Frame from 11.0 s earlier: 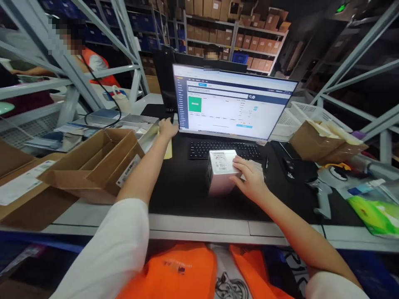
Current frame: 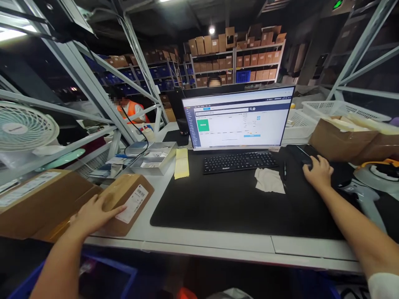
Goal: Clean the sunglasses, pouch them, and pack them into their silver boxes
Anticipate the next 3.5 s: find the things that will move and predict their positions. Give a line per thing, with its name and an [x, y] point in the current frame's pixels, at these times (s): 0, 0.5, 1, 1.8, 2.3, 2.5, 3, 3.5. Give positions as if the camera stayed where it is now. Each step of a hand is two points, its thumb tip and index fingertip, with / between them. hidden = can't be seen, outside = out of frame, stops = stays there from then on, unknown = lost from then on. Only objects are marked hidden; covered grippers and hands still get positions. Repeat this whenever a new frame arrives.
small taped cardboard parcel with shipping label: [123, 202] [140, 193] [210, 157] [226, 173] [236, 181] [231, 177] [210, 164] [192, 159]
gray barcode scanner: [368, 202] [384, 209] outside [354, 206] [362, 208] stops
left hand: [126, 205]/[108, 193] [128, 201]/[112, 188] [199, 173]/[188, 160] [212, 181]/[215, 175] [217, 188]/[223, 180] [214, 188]/[217, 178] [190, 171]/[194, 166] [170, 162]/[176, 158]

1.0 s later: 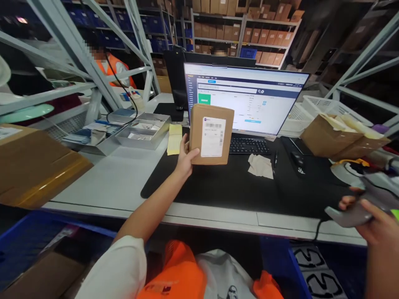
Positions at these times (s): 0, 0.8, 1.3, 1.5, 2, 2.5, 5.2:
small taped cardboard parcel with shipping label: [211, 135] [225, 154] [235, 163] [229, 159] [210, 143] [191, 135] hidden
gray barcode scanner: [365, 206] [325, 193] [331, 195] stops
left hand: [198, 150]/[186, 136] [210, 160]/[212, 155] [215, 167]/[221, 161] [212, 167]/[214, 158] [189, 148]/[192, 143] [167, 134]/[173, 131] unknown
right hand: [353, 200]/[340, 184] [322, 184]/[329, 194] unknown

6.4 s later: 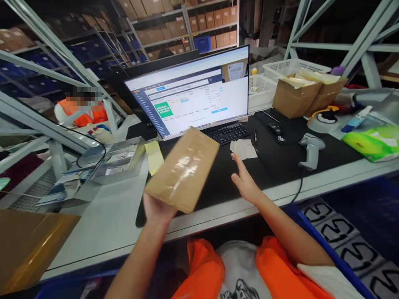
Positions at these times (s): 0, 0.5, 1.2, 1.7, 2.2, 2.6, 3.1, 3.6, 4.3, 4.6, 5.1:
small taped cardboard parcel with shipping label: [183, 170] [198, 173] [194, 180] [191, 178] [190, 178] [190, 179] [189, 179] [192, 180] [168, 196] [190, 181] [184, 179]
black utility knife: hidden hidden [271, 156] [226, 188] [224, 184] [229, 182] [224, 183] [228, 147] [197, 173] [226, 182] [220, 182]
left hand: [152, 177]/[164, 170] [168, 166]/[172, 164] [192, 194]/[208, 164] [216, 191]/[210, 167] [215, 192]/[209, 166] [213, 191]/[206, 166] [213, 191]/[205, 166] [216, 190]/[209, 171] [137, 190]/[147, 189] [154, 164]/[157, 162] [210, 187]/[197, 168]
right hand: [233, 175]/[233, 155] [230, 180]/[230, 166] [267, 161]/[271, 161] [230, 190]/[224, 181] [229, 181]/[225, 173] [234, 181]/[230, 174] [227, 183]/[223, 175] [224, 153]/[226, 152] [184, 178]/[187, 179] [220, 192]/[220, 174] [220, 185]/[219, 179]

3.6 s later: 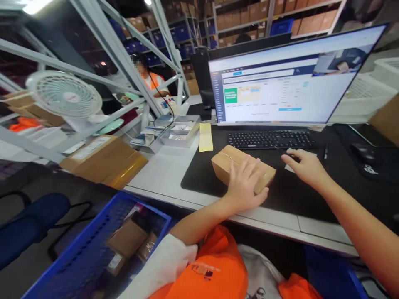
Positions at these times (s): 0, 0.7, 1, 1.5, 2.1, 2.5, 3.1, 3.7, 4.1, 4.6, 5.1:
small taped cardboard parcel with shipping label: [243, 169] [215, 174] [234, 169] [233, 165] [234, 166] [234, 168] [249, 166] [246, 166] [250, 168] [247, 167] [251, 169]
black utility knife: [288, 152] [249, 167] [276, 189] [269, 184] [297, 150] [274, 170] [259, 166] [244, 165] [297, 164] [246, 165] [291, 171]
left hand: [265, 190]/[262, 169] [192, 158]/[198, 161] [210, 142]/[212, 141] [255, 184]/[249, 160] [253, 185]/[247, 161] [216, 164]/[212, 151] [240, 178]/[243, 171] [240, 179]/[243, 174] [241, 179]/[244, 173] [242, 179]/[244, 173] [242, 168]/[244, 164]
right hand: [282, 157]/[283, 156] [238, 165]/[236, 166] [268, 194]/[270, 176] [268, 186]/[267, 181] [286, 155]/[288, 154] [275, 170]/[265, 168] [266, 171]/[261, 162] [262, 169]/[259, 164] [306, 169]/[303, 162] [259, 170]/[257, 170] unknown

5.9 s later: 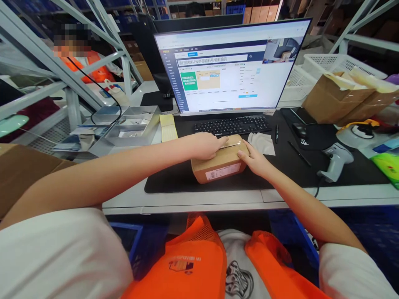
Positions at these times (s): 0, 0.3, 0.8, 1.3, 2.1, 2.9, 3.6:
small taped cardboard parcel with shipping label: [219, 160] [219, 160] [220, 161] [223, 170] [226, 158] [222, 156] [214, 155]
black utility knife: [299, 154] [299, 154] [299, 154] [299, 154] [299, 154] [269, 139] [309, 140]
left hand: [213, 152]/[225, 141] [219, 149]/[226, 141] [223, 149]/[226, 142] [239, 162]/[249, 148] [246, 140]/[244, 145] [233, 139]/[238, 125] [219, 134]/[221, 118]
right hand: [238, 151]/[238, 139] [238, 151]/[239, 142] [241, 155]/[242, 148] [247, 171]/[252, 165] [246, 164]/[248, 163] [267, 149]/[267, 139] [304, 140]/[303, 139]

